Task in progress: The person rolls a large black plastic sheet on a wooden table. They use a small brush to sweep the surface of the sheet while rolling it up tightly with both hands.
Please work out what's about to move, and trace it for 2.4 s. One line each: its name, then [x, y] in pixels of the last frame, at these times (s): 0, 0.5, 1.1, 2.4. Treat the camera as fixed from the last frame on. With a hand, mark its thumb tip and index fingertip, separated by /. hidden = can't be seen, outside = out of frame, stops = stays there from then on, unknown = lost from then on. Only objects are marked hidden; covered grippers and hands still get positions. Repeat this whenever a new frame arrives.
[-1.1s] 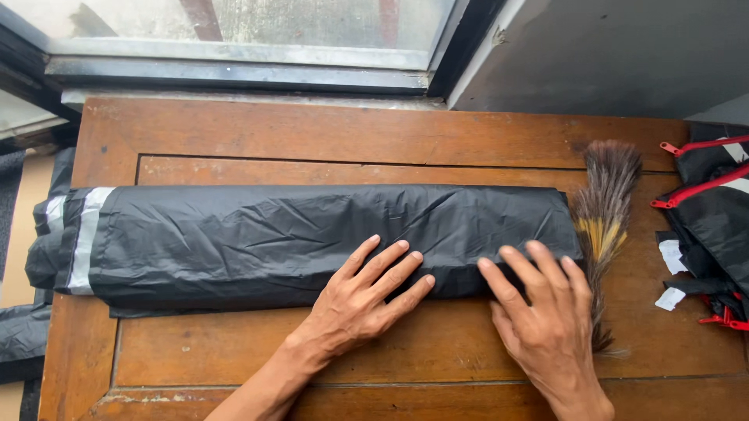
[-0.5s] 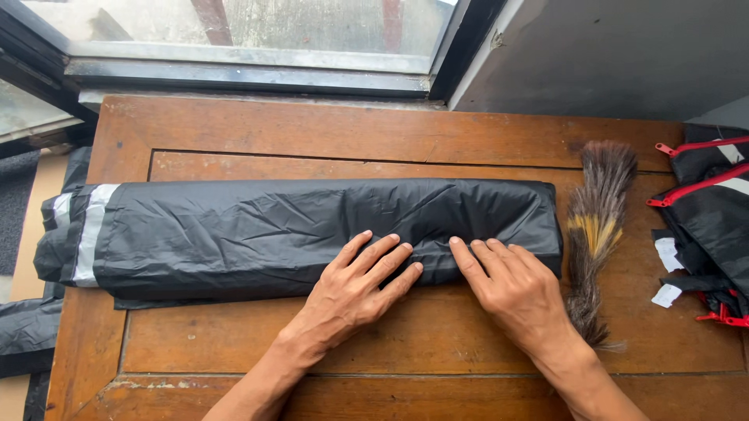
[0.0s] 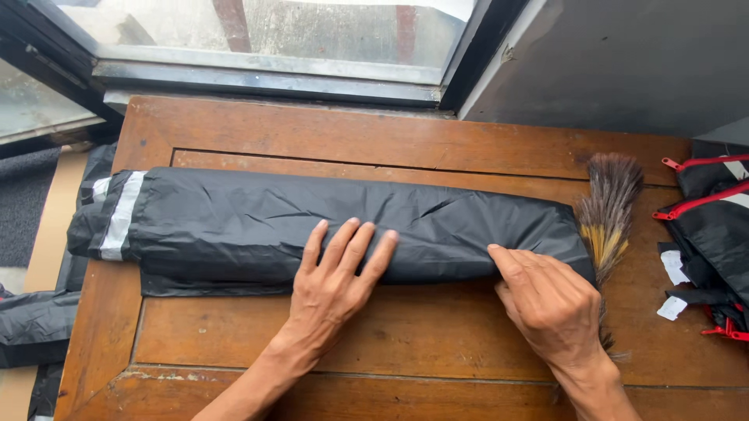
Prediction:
black plastic sheet with reflective stripe: [328, 232] [317, 290] [296, 268] [312, 262]
left hand: [373, 252]/[390, 234] [314, 299]/[346, 274] [386, 237]/[377, 215] [422, 250]/[410, 201]
right hand: [516, 263]/[493, 247] [526, 303]/[490, 272] [469, 222]/[482, 228] [572, 328]/[617, 300]

